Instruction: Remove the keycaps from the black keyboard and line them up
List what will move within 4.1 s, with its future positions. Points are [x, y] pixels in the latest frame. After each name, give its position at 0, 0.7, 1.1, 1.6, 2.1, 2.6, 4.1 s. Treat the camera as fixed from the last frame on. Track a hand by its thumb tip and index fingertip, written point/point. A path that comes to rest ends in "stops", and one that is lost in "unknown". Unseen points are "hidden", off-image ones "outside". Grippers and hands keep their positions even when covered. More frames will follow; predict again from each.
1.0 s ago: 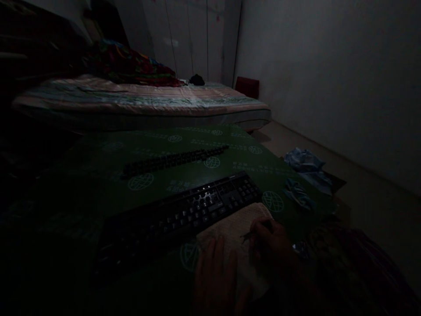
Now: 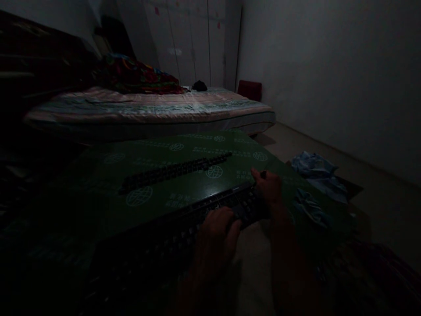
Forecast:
left hand: [235, 223]/[238, 221] [234, 224]/[239, 223] [236, 225]/[241, 224] [241, 206]/[241, 204] [247, 191]/[246, 192] [248, 193]/[248, 192] [217, 190]/[214, 189]
right hand: [253, 170]/[258, 186] [244, 180]/[250, 190] [242, 180]/[248, 191] [245, 178]/[250, 190] [246, 178]/[251, 190] [247, 177]/[250, 190] [220, 191]/[213, 184]

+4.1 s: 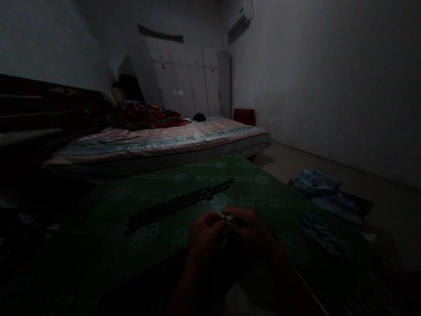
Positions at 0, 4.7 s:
left hand: [226, 221]/[222, 219] [272, 302]/[274, 307]
right hand: [229, 222]/[221, 214] [289, 232]/[295, 240]

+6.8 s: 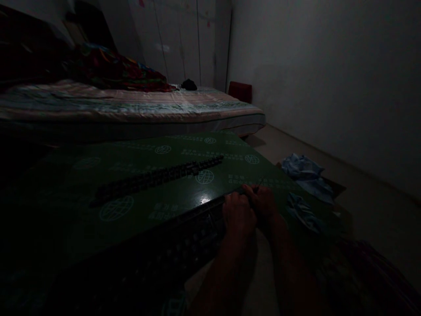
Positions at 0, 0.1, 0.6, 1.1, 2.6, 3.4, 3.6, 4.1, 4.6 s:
small black keycap: hidden hidden hidden hidden [235, 191] [233, 169] [229, 164] [225, 163] [224, 164]
left hand: [249, 209]/[248, 204] [251, 207]/[249, 204] [251, 202]/[250, 197] [249, 204]/[251, 197] [236, 186]/[234, 189] [225, 185]/[225, 183] [224, 187]/[225, 184] [223, 188]/[225, 185] [225, 189]/[229, 187]

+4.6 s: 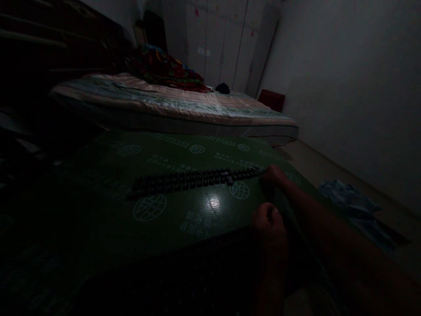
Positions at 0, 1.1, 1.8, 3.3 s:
right hand: [263, 178]/[265, 179] [261, 179]/[265, 180] [268, 178]/[272, 181] outside

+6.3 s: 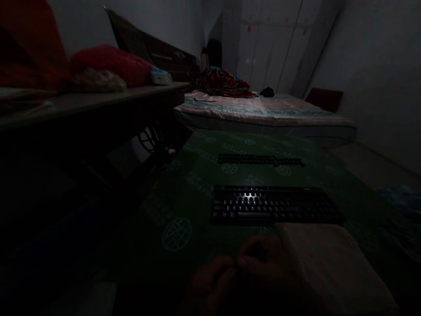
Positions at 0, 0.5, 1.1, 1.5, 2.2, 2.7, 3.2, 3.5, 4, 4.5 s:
thin metal prying tool: hidden [243, 185] [235, 185] [229, 185] [224, 186] hidden hidden hidden [225, 180] [226, 180]
left hand: [231, 272]/[240, 278] [214, 211]/[217, 210] [213, 203]/[217, 201] [214, 207]/[219, 205] [216, 206]/[220, 202] [217, 206]/[221, 198] [217, 207]/[220, 201] [216, 206]/[221, 201] [213, 207]/[220, 198] [216, 203]/[218, 198]
right hand: [237, 265]/[238, 262] [225, 198]/[229, 203] [223, 201]/[221, 203] [218, 202]/[217, 205] [214, 199]/[216, 199] [211, 194]/[214, 197] [209, 188]/[213, 196] [211, 185]/[214, 195] [213, 181]/[214, 194] [218, 176]/[219, 189]

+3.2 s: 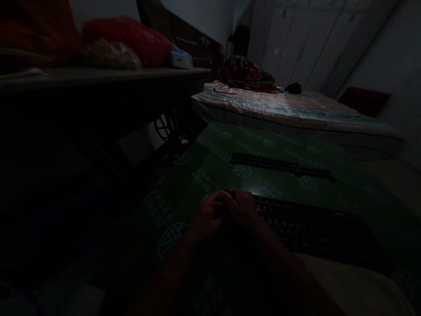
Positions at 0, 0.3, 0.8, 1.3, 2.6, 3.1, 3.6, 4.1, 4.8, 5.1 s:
thin metal prying tool: hidden hidden [240, 185] [241, 185] [263, 181] [267, 181] [267, 181] [265, 182] stops
small black keycap: hidden hidden hidden hidden [223, 172] [231, 166] stops
left hand: [227, 215]/[231, 208] [226, 214]/[232, 209] [222, 214]/[231, 205] [226, 211]/[229, 205] [225, 172]/[225, 172] [231, 166]/[231, 166] stops
right hand: [221, 192]/[224, 200] [223, 188]/[225, 200] [226, 185]/[225, 199] [233, 180]/[231, 195] [256, 173]/[252, 187] [258, 172]/[255, 188] [258, 172]/[255, 188] [257, 173]/[254, 189] stops

